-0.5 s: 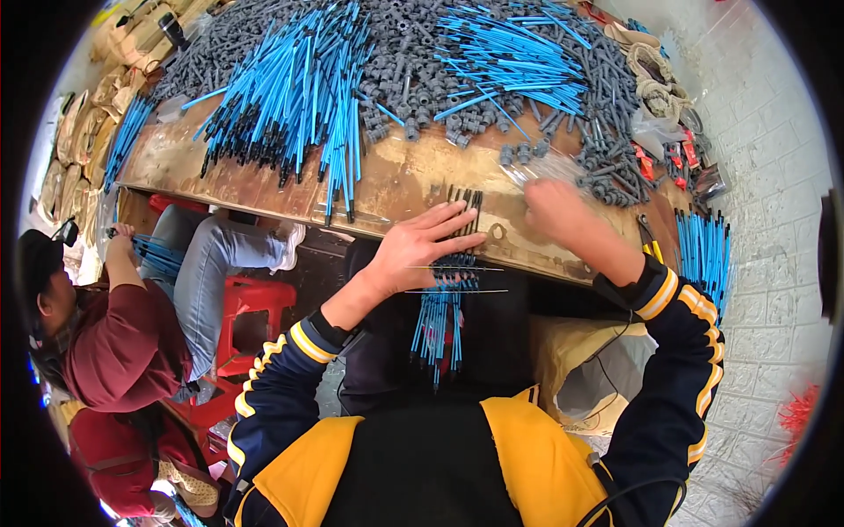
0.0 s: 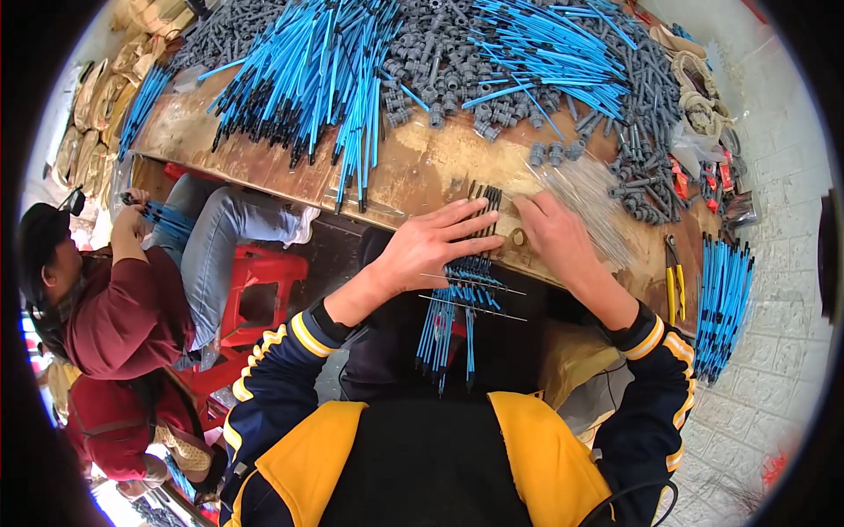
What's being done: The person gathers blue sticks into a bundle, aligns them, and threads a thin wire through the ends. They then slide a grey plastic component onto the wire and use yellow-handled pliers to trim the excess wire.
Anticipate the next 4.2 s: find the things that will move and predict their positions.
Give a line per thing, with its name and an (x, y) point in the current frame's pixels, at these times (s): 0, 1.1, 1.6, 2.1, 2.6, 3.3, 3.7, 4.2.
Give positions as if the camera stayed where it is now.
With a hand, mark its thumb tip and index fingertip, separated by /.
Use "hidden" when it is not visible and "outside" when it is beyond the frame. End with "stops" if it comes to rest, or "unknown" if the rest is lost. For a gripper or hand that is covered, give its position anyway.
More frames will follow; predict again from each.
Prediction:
bundle of blue sticks with black tips: (466, 283) (465, 279) (466, 279) (466, 280) (465, 279) (464, 276) (470, 308) (471, 374)
left hand: (450, 261)/(500, 236) (456, 267)/(505, 236) (456, 266)/(510, 221) (449, 266)/(512, 226) (459, 275)/(508, 240) (460, 271)/(503, 240) (481, 272)/(512, 241) (474, 395)/(483, 384)
right hand: (526, 223)/(520, 205) (520, 208)/(511, 190) (515, 205)/(497, 182) (508, 207)/(492, 182) (505, 202)/(494, 183) (536, 230)/(530, 194) (462, 283)/(466, 242) (461, 366)/(450, 334)

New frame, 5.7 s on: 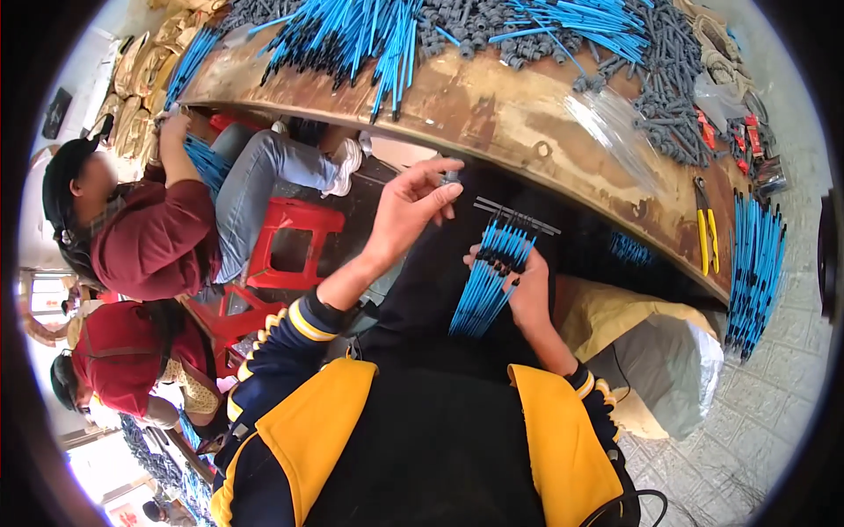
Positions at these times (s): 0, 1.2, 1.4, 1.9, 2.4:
bundle of blue sticks with black tips: (492, 273) (474, 278) stops
thin metal wire: (518, 215) (506, 220) (506, 221) (499, 220) (494, 204)
grey plastic component: (450, 178) (470, 196) (466, 200) (463, 196) (459, 189)
left hand: (460, 188)/(459, 163) (453, 197)/(470, 178) (455, 215)/(468, 190) (463, 218)/(462, 184) (457, 207)/(458, 177)
right hand: (489, 257)/(488, 238) (469, 254)/(468, 239) (468, 255)/(466, 241) (464, 254)/(461, 242) (478, 254)/(481, 240)

